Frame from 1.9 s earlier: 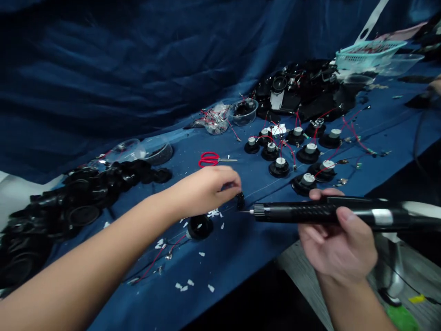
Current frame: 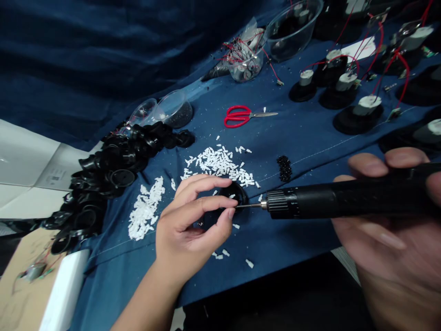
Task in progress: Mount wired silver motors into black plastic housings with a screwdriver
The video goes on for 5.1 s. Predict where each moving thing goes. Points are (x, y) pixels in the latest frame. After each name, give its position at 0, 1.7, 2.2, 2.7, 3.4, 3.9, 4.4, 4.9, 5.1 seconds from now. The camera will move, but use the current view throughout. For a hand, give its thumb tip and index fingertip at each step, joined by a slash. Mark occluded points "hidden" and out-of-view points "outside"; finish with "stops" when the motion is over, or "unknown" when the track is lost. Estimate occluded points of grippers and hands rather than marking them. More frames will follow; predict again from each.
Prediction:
round black plastic housing: (233, 197) (240, 209) stops
black electric screwdriver: (358, 199) hidden (374, 200) (417, 176) (422, 165) outside (438, 167) (405, 188) (370, 206)
left hand: (228, 207)/(237, 206) (243, 222)/(247, 193) (241, 217)/(247, 191) (243, 220)/(245, 192) (256, 173)/(256, 155) (261, 159)/(267, 161) (269, 162)/(273, 152) (241, 186)/(253, 182) (223, 210)/(241, 200)

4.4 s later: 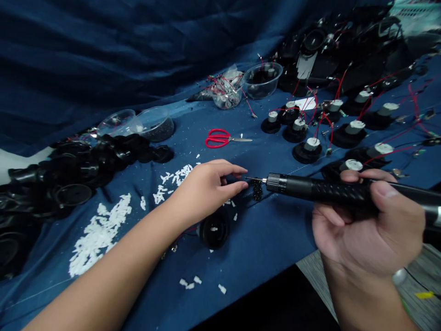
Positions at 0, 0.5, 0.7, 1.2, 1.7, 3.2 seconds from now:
black electric screwdriver: (350, 196) (336, 210) (318, 223) (306, 222) (306, 220) (324, 228)
left hand: (245, 185)/(249, 175) (219, 208)/(230, 204) (201, 233)/(219, 222) (198, 240)/(217, 229) (204, 243)/(219, 222) (224, 250)/(222, 215)
right hand: (377, 189)/(369, 178) (389, 207)/(363, 189) (369, 216)/(341, 197) (350, 212)/(327, 198) (344, 207)/(323, 195) (403, 223)/(352, 199)

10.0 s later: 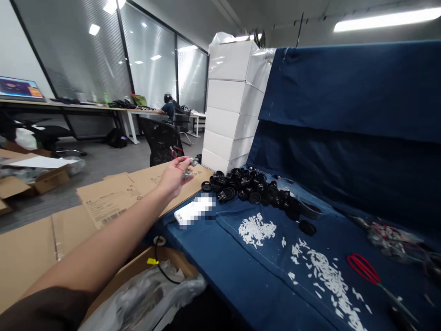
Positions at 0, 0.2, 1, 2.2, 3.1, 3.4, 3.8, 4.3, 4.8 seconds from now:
silver motor with red wires: (194, 163) (264, 195) (327, 262) hidden (334, 275) (332, 274) (340, 281) (351, 290) hidden
silver motor with red wires: (187, 175) hidden hidden hidden (286, 238) (286, 242) (285, 238) hidden hidden
left hand: (194, 159)/(194, 159) (260, 190)/(257, 187) (300, 229)/(291, 233) (307, 245)/(304, 246) (305, 248)/(303, 250) (304, 252)/(305, 257) (306, 243)/(301, 253) (306, 249)/(300, 252) (303, 252)/(304, 256)

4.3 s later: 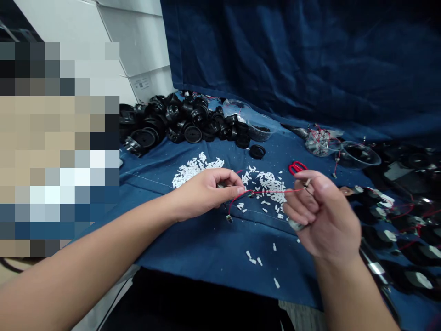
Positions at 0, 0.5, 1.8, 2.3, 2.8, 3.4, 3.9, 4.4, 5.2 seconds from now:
silver motor with red wires: (296, 222) hidden (284, 245) (282, 228) (282, 229) (264, 237) (278, 228) (273, 230) (278, 234)
silver motor with red wires: hidden hidden (229, 203) (227, 196) (233, 176) (237, 180) (216, 161) (224, 186) (222, 182)
left hand: (248, 189)/(242, 193) (246, 192)/(247, 195) (250, 212)/(252, 216) (239, 188)/(246, 181) (240, 180)/(237, 156) (246, 189)/(240, 177) (227, 163)/(222, 154) (233, 193)/(245, 177) (238, 188)/(244, 173)
right hand: (308, 178)/(296, 179) (257, 196)/(254, 197) (267, 202)/(264, 202) (264, 186)/(260, 181) (271, 177)/(257, 184) (235, 200)/(245, 201) (261, 189)/(260, 183) (257, 184)/(250, 192) (253, 189)/(250, 194)

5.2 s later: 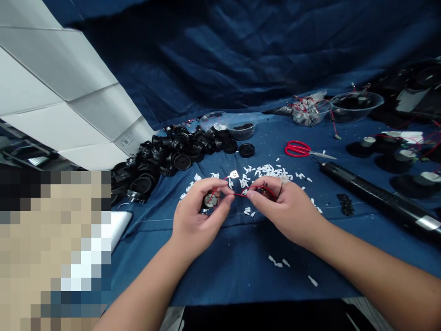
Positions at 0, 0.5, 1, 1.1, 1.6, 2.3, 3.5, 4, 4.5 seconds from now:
silver motor with red wires: (210, 200) (216, 207) (212, 201) (211, 199) (209, 198) (223, 212) hidden hidden hidden
left hand: (230, 199)/(227, 184) (236, 211)/(239, 199) (228, 201)/(229, 186) (223, 194)/(223, 180) (222, 195)/(218, 180) (235, 211)/(237, 198) (242, 214)/(241, 188) (236, 201)/(237, 190) (237, 209)/(231, 214)
right hand: (246, 193)/(247, 198) (247, 190)/(262, 203) (253, 181)/(249, 199) (251, 185)/(248, 203) (243, 198)/(245, 202) (255, 190)/(250, 190) (239, 205)/(240, 186) (239, 205)/(240, 201) (242, 200)/(244, 197)

